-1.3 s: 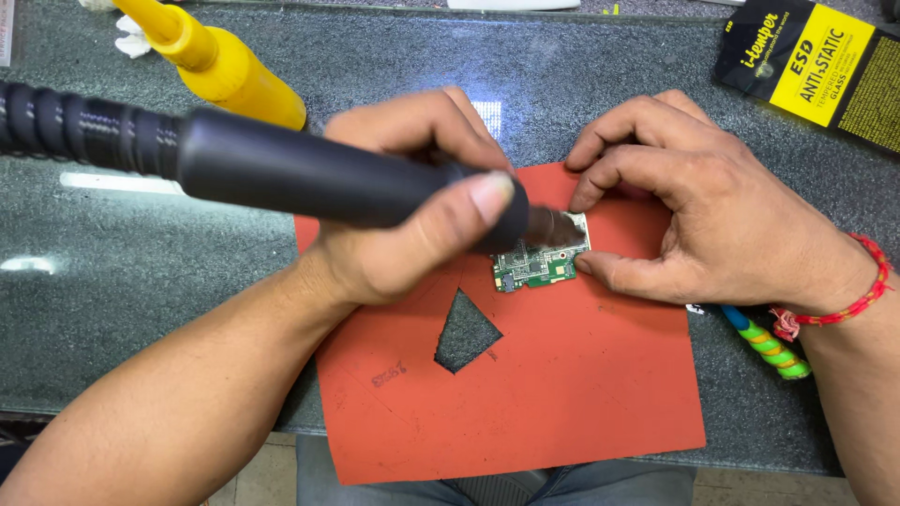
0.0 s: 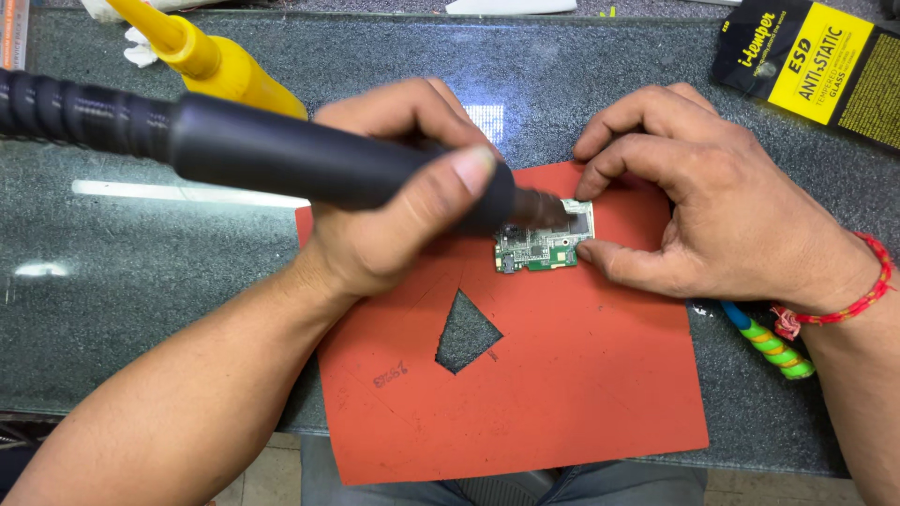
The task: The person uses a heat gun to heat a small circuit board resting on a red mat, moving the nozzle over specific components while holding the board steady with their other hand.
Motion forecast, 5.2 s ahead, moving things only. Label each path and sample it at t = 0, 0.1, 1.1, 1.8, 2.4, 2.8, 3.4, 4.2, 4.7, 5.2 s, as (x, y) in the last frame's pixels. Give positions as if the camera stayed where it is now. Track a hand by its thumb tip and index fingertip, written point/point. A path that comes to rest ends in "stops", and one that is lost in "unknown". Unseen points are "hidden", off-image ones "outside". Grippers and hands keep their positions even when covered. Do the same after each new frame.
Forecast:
black heat gun with hose: (345, 169) (352, 183) (339, 179) (350, 188) (341, 178) (352, 188) (352, 191) (378, 198) (389, 218) (389, 215)
small green circuit board: (544, 238) (543, 236) (544, 240) (544, 244) (549, 238) (552, 237) (552, 240) (562, 242) stops
left hand: (482, 160)/(476, 158) (485, 166)/(477, 162) (475, 174)/(472, 170) (491, 188)/(478, 180) (480, 178)/(469, 166) (491, 192)/(477, 182) (493, 197)/(477, 188) (485, 210)/(485, 189) (491, 230)/(489, 200) (489, 225)/(486, 197)
right hand: (593, 252)/(592, 198) (593, 250)/(590, 193) (595, 255)/(589, 203) (596, 258)/(587, 205) (592, 265)/(579, 194) (592, 274)/(581, 203) (592, 275)/(581, 204) (594, 279)/(594, 211) (597, 285)/(599, 213) (599, 285)/(598, 213)

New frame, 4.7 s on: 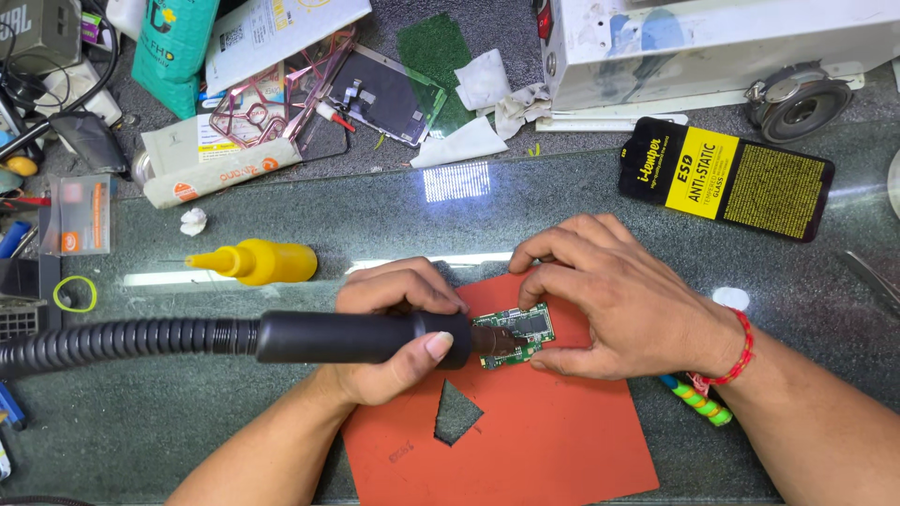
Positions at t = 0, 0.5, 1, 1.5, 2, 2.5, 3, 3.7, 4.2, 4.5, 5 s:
black heat gun with hose: (366, 337) (365, 335) (352, 337) (349, 345) (366, 365) (371, 341) (369, 353) (371, 341) (373, 347) (374, 361) (377, 354)
small green circuit board: (513, 336) (515, 334) (514, 328) (511, 328) (520, 342) (499, 352) stops
left hand: (442, 339)/(444, 310) (441, 336)/(443, 307) (435, 334)/(435, 302) (437, 339)/(438, 303) (448, 369)/(452, 327) (408, 343)/(406, 320) (425, 355)/(420, 327) (428, 355)/(420, 326) (429, 364)/(420, 330) stops
right hand: (544, 366)/(535, 307) (547, 365)/(535, 307) (542, 363)/(538, 304) (538, 372)/(539, 306) (553, 374)/(542, 315) (540, 373)/(528, 318) (540, 379)/(522, 324) (541, 384)/(518, 327) stops

